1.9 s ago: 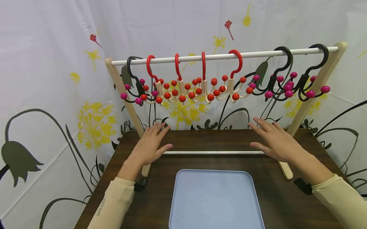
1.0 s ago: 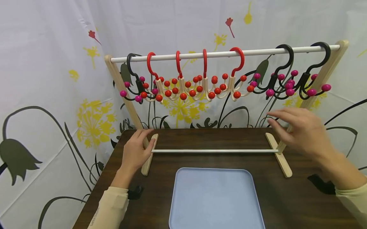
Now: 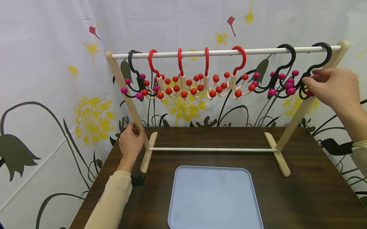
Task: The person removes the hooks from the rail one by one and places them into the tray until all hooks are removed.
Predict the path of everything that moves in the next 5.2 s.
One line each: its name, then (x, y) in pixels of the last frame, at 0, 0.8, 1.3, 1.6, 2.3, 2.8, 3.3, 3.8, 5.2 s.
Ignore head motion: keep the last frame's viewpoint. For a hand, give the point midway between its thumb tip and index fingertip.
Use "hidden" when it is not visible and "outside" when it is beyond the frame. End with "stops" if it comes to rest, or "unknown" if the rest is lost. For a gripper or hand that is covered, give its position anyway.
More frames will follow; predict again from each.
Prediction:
black hook with pink balls: (304, 80) (304, 77) (305, 73) (311, 76) (323, 120) (261, 170) (244, 179) stops
right hand: (300, 76) (296, 75) (298, 70) (303, 73) (319, 115) (254, 165) (235, 173) (232, 175) (253, 159)

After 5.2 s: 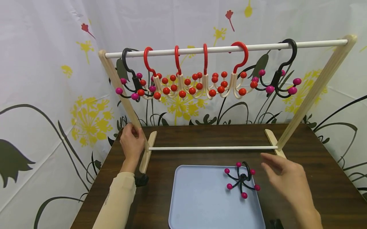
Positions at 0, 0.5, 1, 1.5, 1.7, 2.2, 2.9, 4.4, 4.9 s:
black hook with pink balls: (276, 78) (276, 78) (277, 78) (273, 76) (274, 75) (281, 73) (301, 68) (263, 206) (254, 204)
right hand: (254, 159) (282, 95) (269, 76) (262, 77) (264, 75) (272, 73) (292, 69) (252, 203) (243, 205)

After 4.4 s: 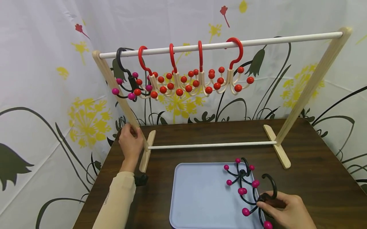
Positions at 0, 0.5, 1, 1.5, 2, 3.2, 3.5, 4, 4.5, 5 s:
black hook with pink balls: (261, 201) (253, 200) (247, 198) stops
red and cream hook with red balls: (230, 75) (230, 75) (230, 75) (230, 75) (230, 75) (230, 75) (230, 75) (230, 74) (229, 74) (236, 68)
right hand: (251, 199) (242, 201) (237, 197) (238, 197) (244, 196) (257, 108) (250, 80) (224, 74) (219, 75) (227, 68)

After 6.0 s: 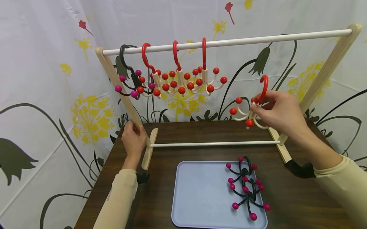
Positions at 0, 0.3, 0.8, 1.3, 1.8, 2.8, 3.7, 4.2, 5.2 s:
red and cream hook with red balls: (253, 109) (238, 129) (221, 156) (219, 164) (220, 170) (222, 173) stops
right hand: (244, 105) (228, 126) (212, 153) (210, 161) (212, 167) (221, 168) (219, 104) (203, 73) (201, 76)

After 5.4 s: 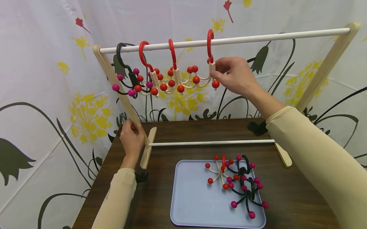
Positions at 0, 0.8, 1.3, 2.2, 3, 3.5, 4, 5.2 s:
red and cream hook with red balls: (212, 69) (240, 100) (238, 173) (228, 202) stops
right hand: (204, 71) (230, 100) (229, 170) (216, 202) (217, 202) (217, 202) (222, 205) (183, 84)

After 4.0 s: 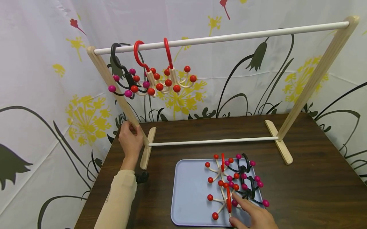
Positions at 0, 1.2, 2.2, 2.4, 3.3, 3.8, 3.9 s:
red and cream hook with red balls: (173, 74) (173, 74) (174, 74) (174, 73) (191, 60) (205, 74) (206, 73)
right hand: (222, 205) (180, 83) (165, 76) (166, 78) (183, 62) (197, 73) (197, 72)

